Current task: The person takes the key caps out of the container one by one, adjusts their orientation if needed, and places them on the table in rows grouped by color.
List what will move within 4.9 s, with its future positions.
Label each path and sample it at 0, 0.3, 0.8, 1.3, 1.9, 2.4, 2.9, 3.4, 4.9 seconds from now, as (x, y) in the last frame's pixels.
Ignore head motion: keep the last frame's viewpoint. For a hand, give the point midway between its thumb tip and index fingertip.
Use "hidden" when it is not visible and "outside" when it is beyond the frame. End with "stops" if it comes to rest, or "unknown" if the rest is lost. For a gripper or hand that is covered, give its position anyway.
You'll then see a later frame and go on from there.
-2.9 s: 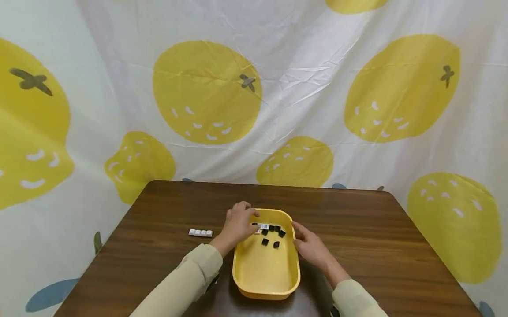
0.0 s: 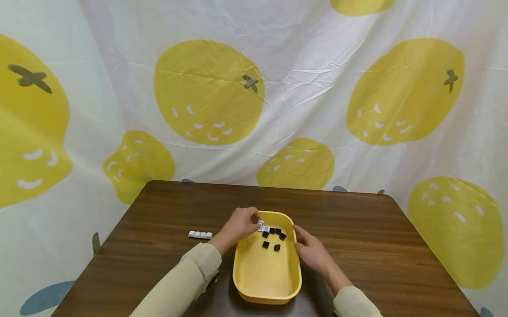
white key cap: (260, 223) (260, 221) (259, 222) (259, 222) (257, 238) (255, 233) (253, 228) (251, 223) (186, 232)
left hand: (262, 220) (263, 218) (263, 218) (262, 219) (264, 225) (263, 229) (265, 227) (256, 217) (195, 226)

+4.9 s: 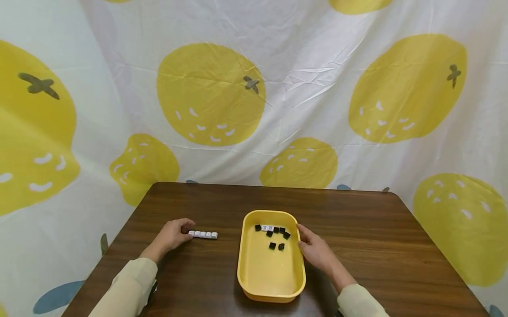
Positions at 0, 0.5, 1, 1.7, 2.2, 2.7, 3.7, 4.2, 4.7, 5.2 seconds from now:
left hand: (200, 226) (195, 227) (197, 223) (252, 212) (268, 221) (268, 227) (269, 223) (267, 215) stops

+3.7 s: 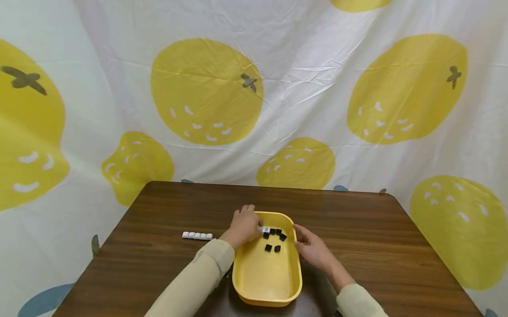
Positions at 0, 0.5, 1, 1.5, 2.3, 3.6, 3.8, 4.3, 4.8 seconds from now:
white key cap: (263, 229) (261, 219) (263, 220) (261, 221) (257, 219) (179, 226) (176, 231) (179, 234) (181, 234)
left hand: (265, 225) (263, 217) (266, 217) (265, 217) (262, 214) (187, 223) (184, 228) (187, 231) (188, 230)

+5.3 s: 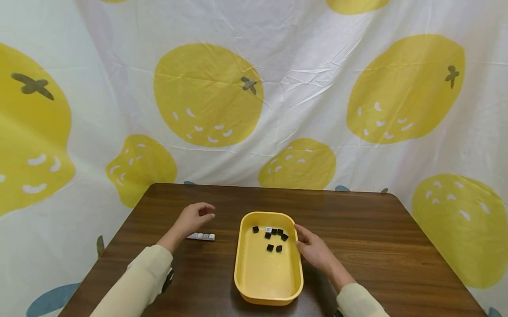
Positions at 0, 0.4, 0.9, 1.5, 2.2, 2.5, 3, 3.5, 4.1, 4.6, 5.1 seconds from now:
white key cap: (268, 230) (268, 230) (268, 230) (269, 232) (268, 231) (268, 228) (266, 218) (264, 220) (260, 215) (253, 216) (239, 212)
left hand: (219, 209) (258, 215) (270, 225) (270, 228) (269, 228) (269, 224) (269, 215) (267, 216) (266, 214) (258, 214) (245, 210)

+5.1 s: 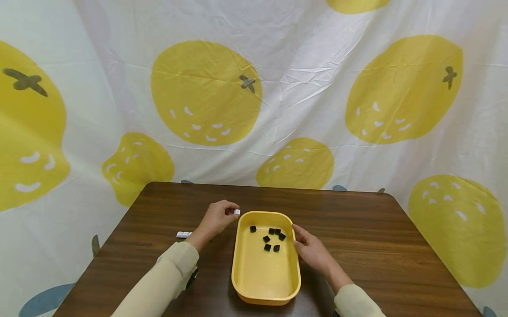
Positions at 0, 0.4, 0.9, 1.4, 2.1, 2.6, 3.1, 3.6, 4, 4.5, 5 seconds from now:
white key cap: (237, 211) (221, 212) (183, 214) (171, 232) (175, 234) stops
left hand: (243, 209) (227, 210) (191, 213) (179, 230) (183, 231) (183, 230) (184, 219) (230, 211) (261, 224) (276, 237) (279, 242)

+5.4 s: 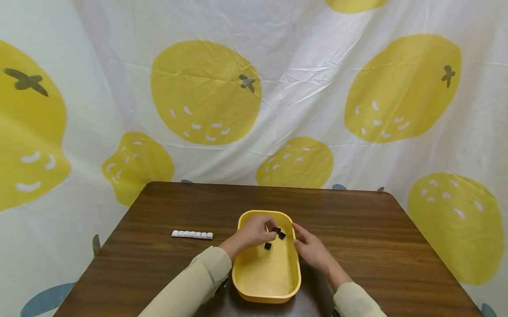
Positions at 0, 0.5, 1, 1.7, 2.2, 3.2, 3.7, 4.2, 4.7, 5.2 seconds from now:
black key cap: (274, 229) (240, 214) (207, 234) (208, 255) stops
left hand: (277, 228) (245, 212) (214, 231) (214, 252) (213, 252) (215, 241) (242, 224) (268, 231) (270, 242) (270, 244)

